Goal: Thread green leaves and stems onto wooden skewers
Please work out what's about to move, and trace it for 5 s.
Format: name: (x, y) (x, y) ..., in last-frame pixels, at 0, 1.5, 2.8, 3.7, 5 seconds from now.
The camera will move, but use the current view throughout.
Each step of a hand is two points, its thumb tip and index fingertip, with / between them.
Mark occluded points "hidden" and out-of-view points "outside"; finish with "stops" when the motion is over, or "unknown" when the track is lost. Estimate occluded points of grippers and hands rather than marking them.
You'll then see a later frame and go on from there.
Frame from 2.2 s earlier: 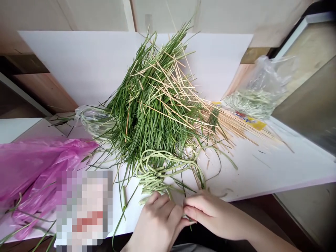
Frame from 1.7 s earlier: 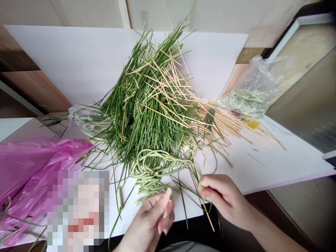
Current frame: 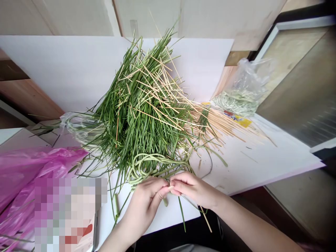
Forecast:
pale green stem length: (170, 186) (167, 192) (170, 202) (158, 215) hidden
left hand: (171, 187)/(170, 200) (170, 196)/(169, 200) (170, 197)/(165, 223) (159, 214)/(159, 245) (143, 154)/(143, 154)
right hand: (167, 182)/(181, 194) (163, 187)/(158, 187) (172, 204)/(182, 219) (186, 209)/(187, 213) (242, 137)/(239, 138)

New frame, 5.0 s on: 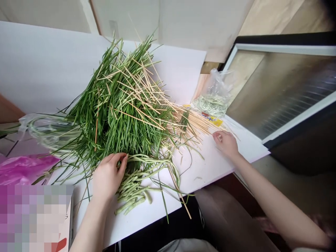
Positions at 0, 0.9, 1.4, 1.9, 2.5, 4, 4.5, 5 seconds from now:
wooden skewer: hidden (205, 130) (221, 155) (185, 159) (187, 175) hidden hidden (177, 222)
left hand: (126, 157)/(126, 157) (127, 159)/(128, 160) (127, 159)/(127, 160) (125, 159)/(128, 160) (125, 191)/(125, 186) (140, 201)/(141, 190) (141, 201)/(142, 194) (143, 203)/(142, 198)
right hand: (215, 136)/(213, 137) (210, 135)/(213, 134) (226, 163)/(226, 169) (216, 172)/(210, 171) (217, 198)/(208, 195) unknown

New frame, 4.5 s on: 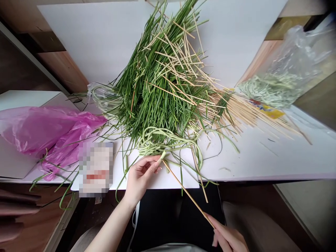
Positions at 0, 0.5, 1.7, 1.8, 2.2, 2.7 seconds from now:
wooden skewer: hidden (189, 194) (187, 198) (187, 198) (188, 202) (191, 205)
thick pale green stem piece: (162, 157) (163, 158) (162, 162) (163, 163) (164, 165) (167, 169)
left hand: (160, 163)/(161, 158) (161, 165)/(161, 161) (162, 167)/(159, 163) (163, 169)/(160, 165) (165, 171)/(162, 169) (170, 176)/(166, 174)

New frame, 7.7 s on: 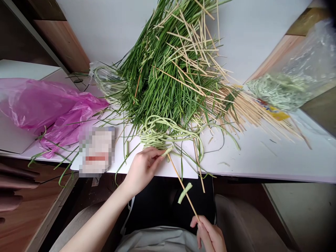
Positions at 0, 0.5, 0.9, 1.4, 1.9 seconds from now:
wooden skewer: hidden (194, 185) (191, 185) (184, 187) hidden
thick pale green stem piece: hidden (195, 192) (192, 194) (186, 194) hidden
pale green stem piece: (166, 152) (191, 178) (186, 181) (180, 182) hidden
short pale green stem piece: hidden (168, 155) (167, 152) (165, 149) (164, 148)
left hand: (163, 156)/(169, 154) (186, 184)/(192, 180) (162, 159)/(171, 156) (161, 154)/(164, 149) (161, 152)/(165, 148)

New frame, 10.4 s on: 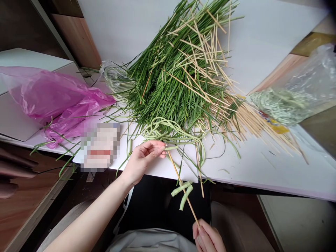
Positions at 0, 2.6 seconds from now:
short pale green stem piece: (170, 148) (177, 163)
left hand: (164, 149)/(165, 146) (172, 164)/(179, 161)

